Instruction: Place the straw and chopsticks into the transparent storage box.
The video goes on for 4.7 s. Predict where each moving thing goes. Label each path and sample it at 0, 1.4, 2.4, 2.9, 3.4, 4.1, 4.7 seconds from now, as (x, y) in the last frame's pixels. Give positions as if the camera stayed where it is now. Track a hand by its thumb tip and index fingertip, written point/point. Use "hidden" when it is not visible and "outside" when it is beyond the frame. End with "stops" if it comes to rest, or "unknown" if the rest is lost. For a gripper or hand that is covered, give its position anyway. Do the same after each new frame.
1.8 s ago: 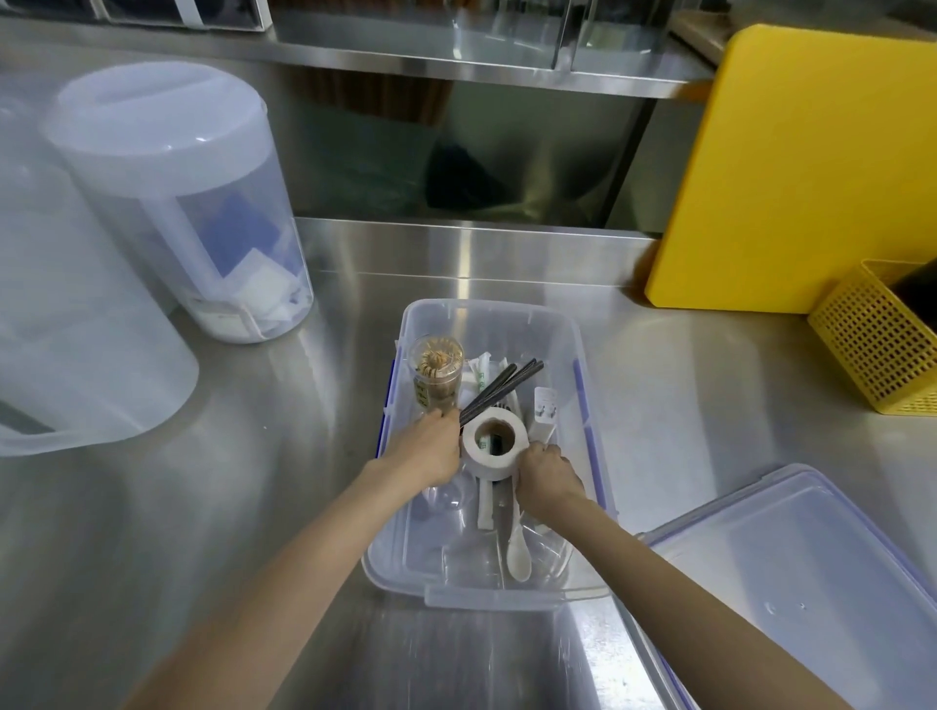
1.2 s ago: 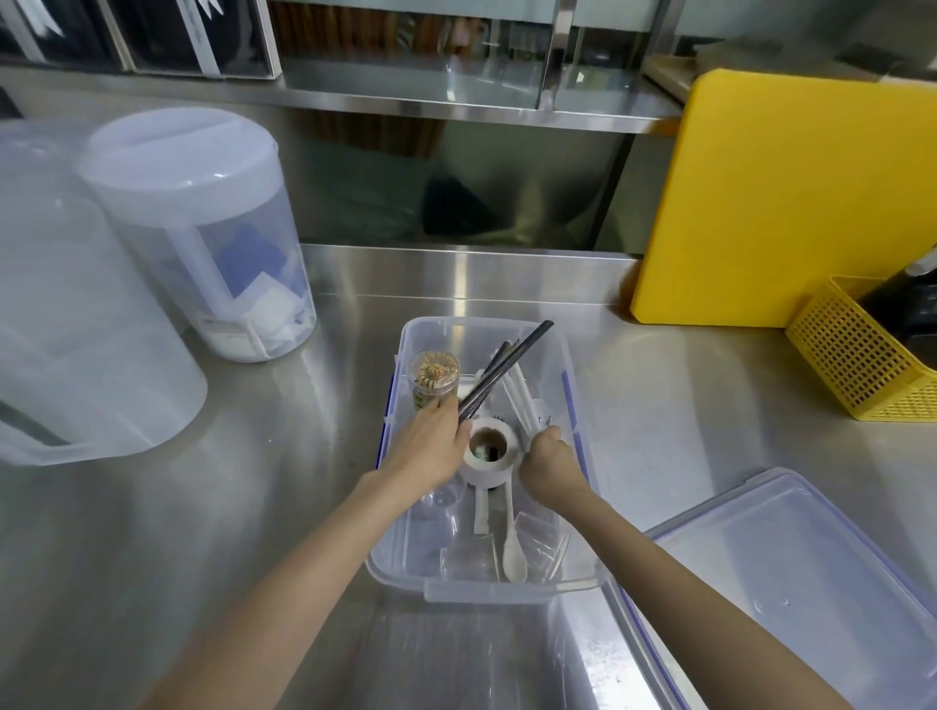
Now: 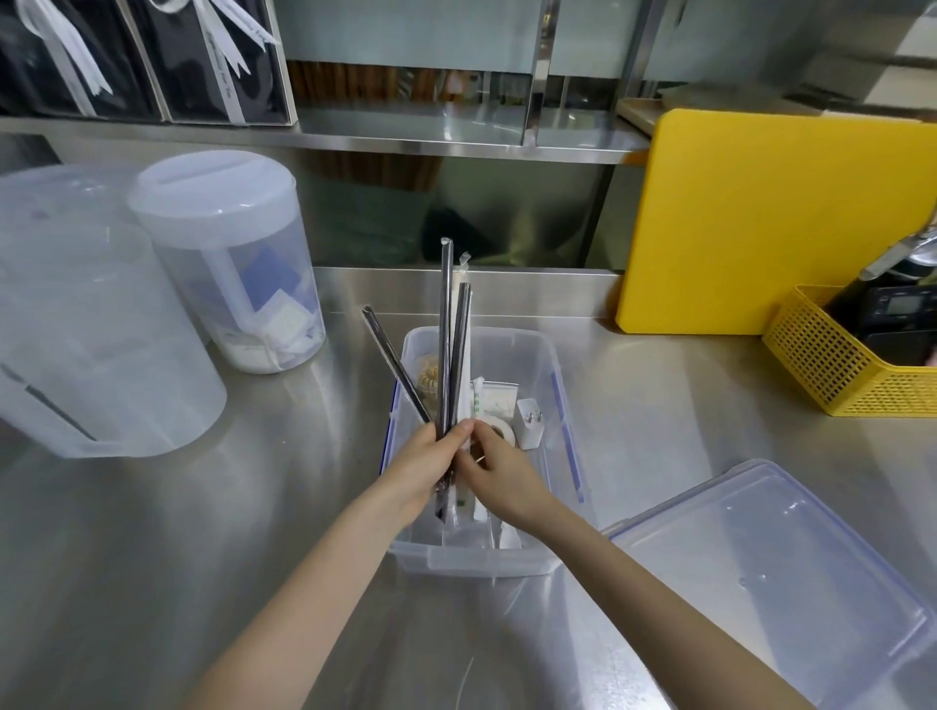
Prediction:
bundle of black and paper-wrapped straws: (452, 378) (357, 347) (381, 352) (376, 365) (381, 368) (416, 373) (435, 355)
white tape roll: (495, 433) (495, 433) (495, 433) (495, 433) (494, 433) (462, 442) (462, 442)
left hand: (466, 416)/(481, 420) (389, 371)/(386, 400) (404, 368)/(419, 382) (400, 383)/(415, 396) (405, 387)/(418, 404) (447, 390)/(462, 401) (462, 399)/(468, 413)
right hand: (455, 442)/(452, 449) (428, 396)/(429, 392) (474, 427)/(484, 446) (475, 479)/(486, 470) (486, 483)/(497, 485) (474, 435)/(478, 446) (468, 405)/(474, 387)

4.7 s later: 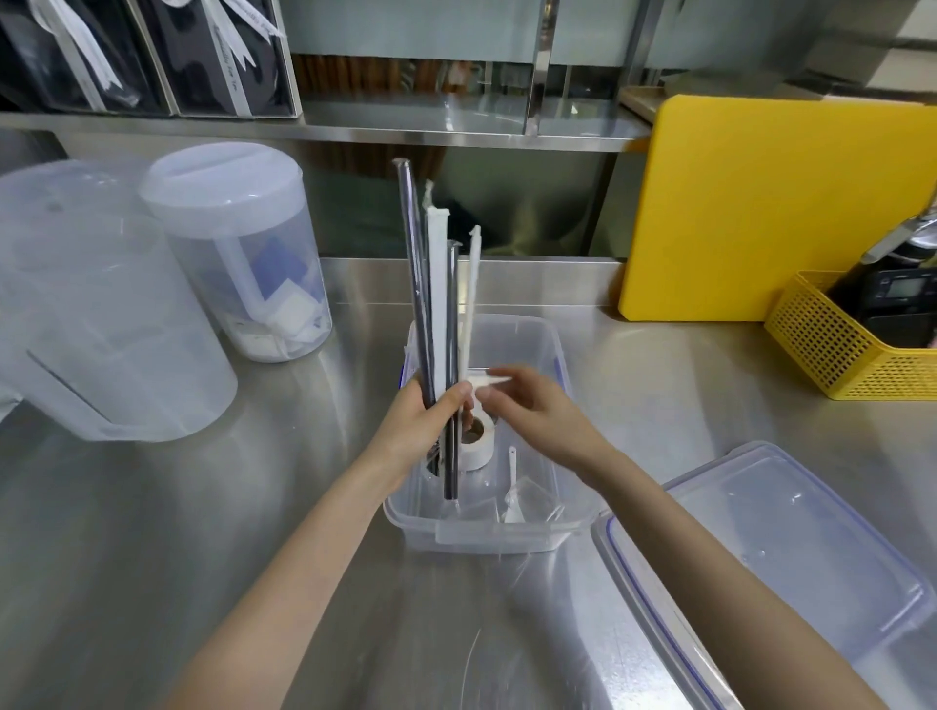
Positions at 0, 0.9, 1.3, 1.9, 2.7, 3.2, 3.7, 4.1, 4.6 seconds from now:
bundle of black and paper-wrapped straws: (441, 337) (533, 325) (530, 351) (532, 397) (518, 401) (543, 358) (589, 338) (597, 343) (591, 346)
small clear plastic cup: (537, 507) (537, 507) (537, 507) (537, 507) (537, 507) (537, 507) (537, 507) (533, 496) (489, 480)
left hand: (468, 379)/(473, 392) (538, 386)/(547, 383) (555, 386)/(556, 374) (568, 393)/(558, 388) (534, 388)/(547, 381) (558, 395)/(550, 377) (547, 494)/(535, 457) (536, 514)/(534, 469) (500, 489)/(504, 445)
right hand: (473, 384)/(479, 368) (509, 337)/(518, 337) (506, 326)/(524, 297) (528, 281)/(538, 236) (494, 373)/(492, 366) (532, 311)/(518, 331) (591, 289)/(573, 313) stops

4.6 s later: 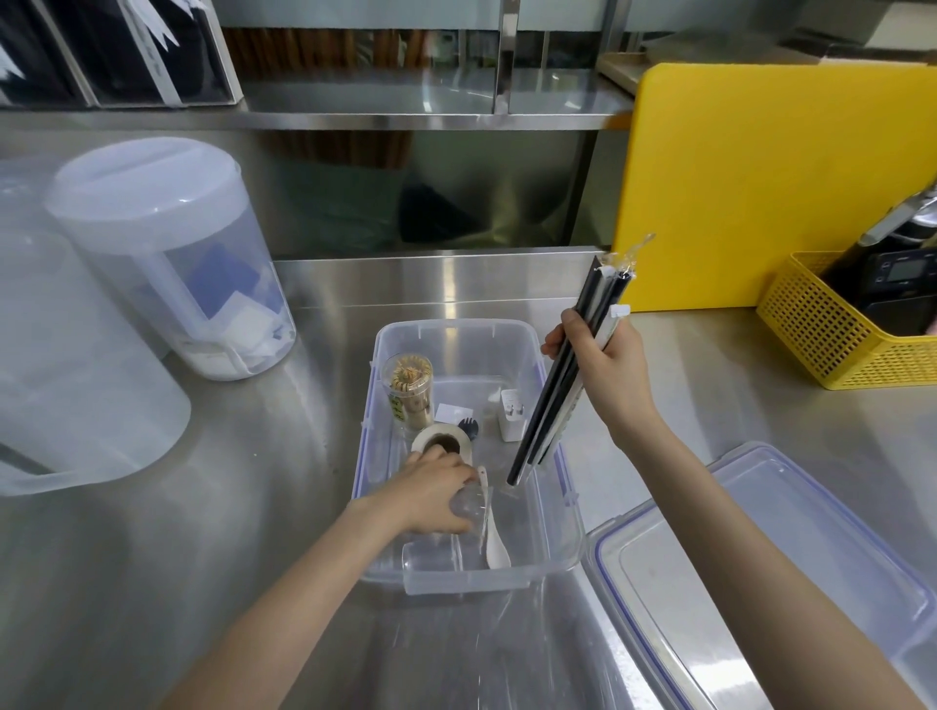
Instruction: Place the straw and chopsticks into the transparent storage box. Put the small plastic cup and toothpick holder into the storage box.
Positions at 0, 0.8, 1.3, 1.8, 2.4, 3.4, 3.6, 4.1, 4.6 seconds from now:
bundle of black and paper-wrapped straws: (571, 369) (541, 370) (530, 383) (501, 431) (494, 453) (487, 469) (481, 515) stops
white tape roll: (442, 447) (442, 447) (442, 447) (442, 447) (442, 447) (442, 454) (438, 457) (435, 472) (435, 472)
small clear plastic cup: (410, 495) (410, 495) (410, 495) (410, 495) (410, 495) (410, 495) (413, 493) (420, 485) (428, 477)
small clear plastic cup: (468, 505) (457, 514) (457, 514) (457, 514) (457, 514) (457, 514) (462, 503) (475, 476) (490, 444)
small white box: (511, 414) (509, 403) (481, 395) (471, 405) (471, 412) (460, 412) stops
left hand: (479, 519)/(483, 465) (516, 432)/(512, 385) (477, 415)/(477, 375) (470, 423)/(468, 382) (469, 426)/(468, 386) (454, 440)/(453, 415) (452, 480)/(436, 456) (416, 495)/(420, 485) (412, 464)/(417, 462)
right hand: (570, 308)/(548, 340) (544, 338)/(534, 356) (524, 349)/(534, 371) (499, 391)/(509, 372) (497, 410)/(518, 373) (475, 428)/(491, 421) (453, 475)/(488, 488) (465, 506)/(476, 470) (489, 448)/(495, 424)

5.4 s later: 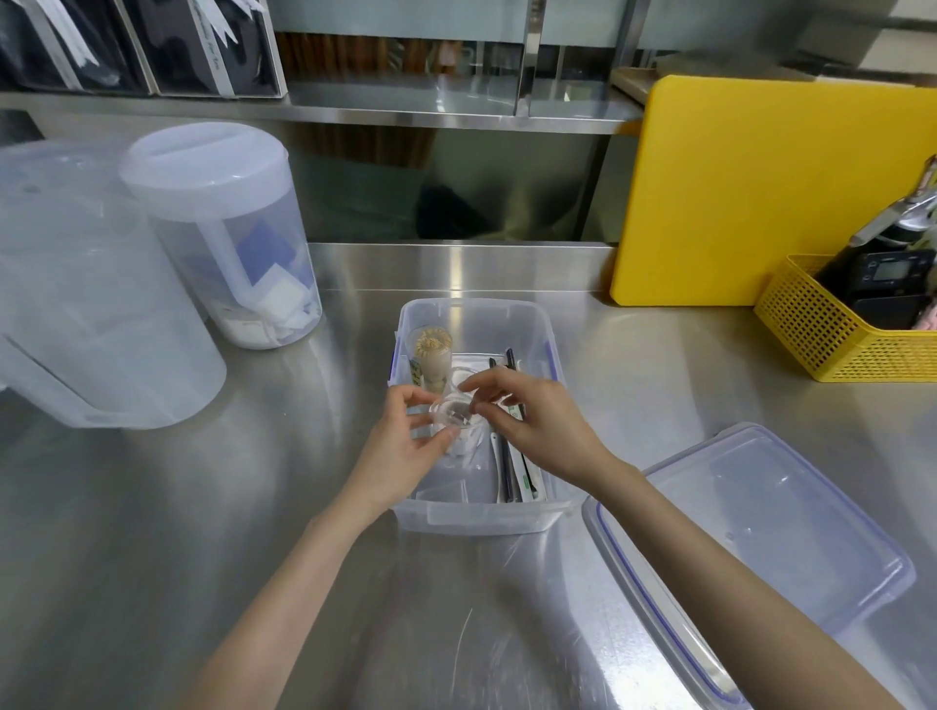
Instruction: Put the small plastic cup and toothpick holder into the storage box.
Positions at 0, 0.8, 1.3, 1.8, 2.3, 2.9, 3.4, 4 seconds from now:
small clear plastic cup: (448, 420) (414, 417) (438, 424) (438, 428) (445, 418) (457, 422) (470, 455) (500, 472)
small clear plastic cup: hidden (458, 483) (502, 366) (445, 416) hidden hidden hidden hidden
left hand: (455, 424)/(432, 397) (414, 420)/(398, 380) (441, 429)/(425, 386) (454, 430)/(440, 389) (450, 427)/(435, 380) (469, 440)/(449, 389) (481, 467)/(464, 425) (513, 496)/(497, 456)
right hand: (477, 399)/(458, 384) (446, 491)/(450, 468) (513, 359)/(506, 333) (451, 421)/(423, 389) (465, 422)/(449, 405) (473, 436)/(463, 424) (487, 466)/(479, 461) (525, 488)/(508, 485)

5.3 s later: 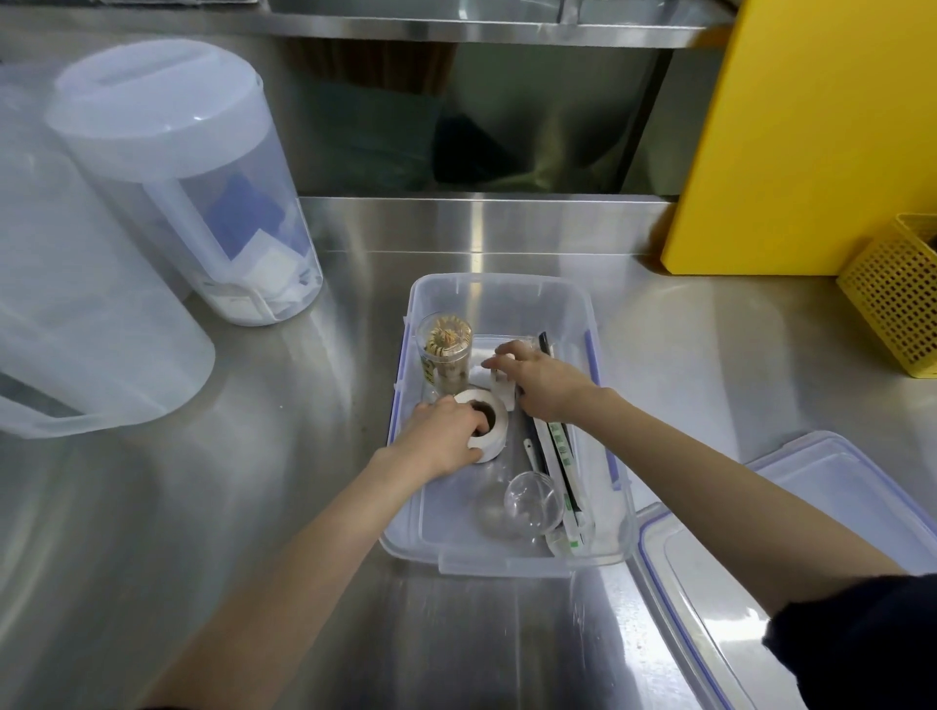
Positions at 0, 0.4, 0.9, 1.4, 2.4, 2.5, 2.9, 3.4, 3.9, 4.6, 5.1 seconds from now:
white tape roll: (477, 423) (476, 426) (462, 487) (459, 511) (448, 513) stops
clear cylindrical toothpick holder: (447, 353) (447, 353) (447, 353) (447, 353) (447, 353) (447, 353) (447, 353) (447, 353) (447, 353) (446, 352) (499, 365)
small white box: (504, 381) (512, 380) (517, 396) (502, 419) (446, 442) (445, 442) (443, 448) (444, 450) (441, 458) stops
small black plastic fork: hidden hidden (502, 399) (502, 399) (502, 399) (502, 399) (502, 399) (501, 426) (525, 440) stops
left hand: (479, 438)/(486, 417) (472, 438)/(474, 426) (456, 493)/(455, 486) (457, 521)/(457, 517) (445, 437)/(449, 405) (442, 437)/(443, 409) (438, 445)/(437, 422) (433, 441)/(437, 419) (451, 438)/(454, 407) (435, 351)/(438, 306) (483, 338)/(496, 311)
right hand: (526, 392)/(487, 358) (521, 385)/(517, 359) (515, 405)/(525, 372) (494, 439)/(514, 409) (447, 452)/(458, 432) (444, 454)/(453, 436) (452, 442)/(449, 425) (507, 436)/(495, 439) (494, 403)/(486, 376) (444, 363)/(453, 301) (495, 344)/(508, 302)

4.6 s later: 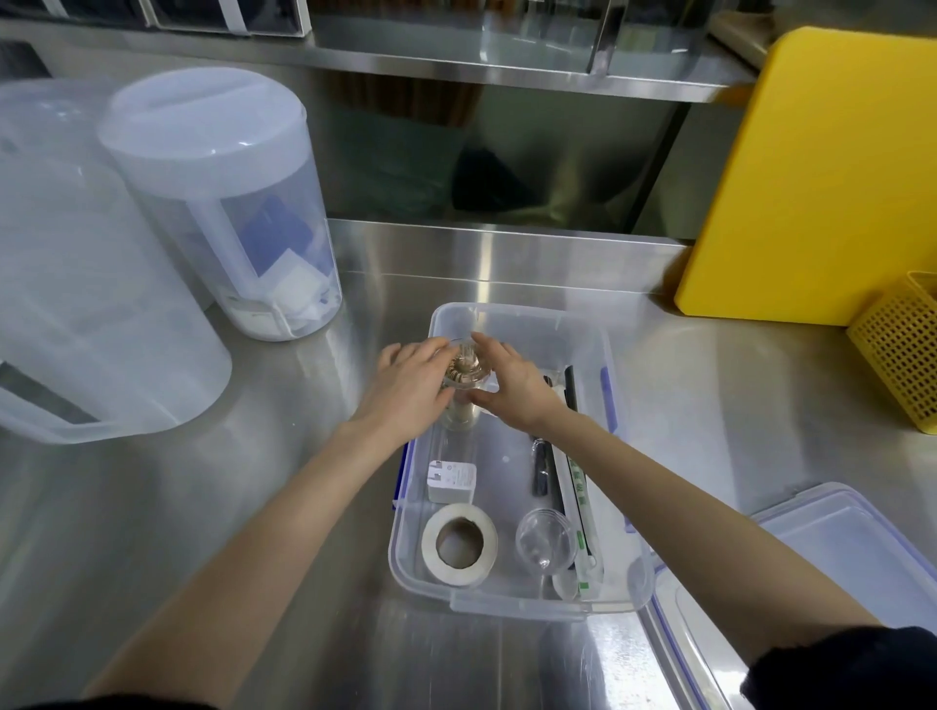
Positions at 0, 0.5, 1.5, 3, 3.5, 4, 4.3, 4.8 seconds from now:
clear cylindrical toothpick holder: (464, 381) (516, 396) (511, 463) (507, 462) (509, 462) (523, 463) stops
left hand: (455, 379)/(460, 335) (503, 369)/(516, 344) (517, 445)/(500, 404) (511, 447)/(490, 406) (512, 448)/(490, 409) (485, 405)/(474, 353) (438, 440)/(423, 387) (413, 470)/(411, 413)
right hand: (462, 392)/(474, 331) (515, 376)/(529, 335) (512, 417)/(524, 411) (548, 467)/(533, 434) (561, 461)/(539, 455) (572, 425)/(559, 373) (598, 464)/(613, 403) (626, 498)/(615, 437)

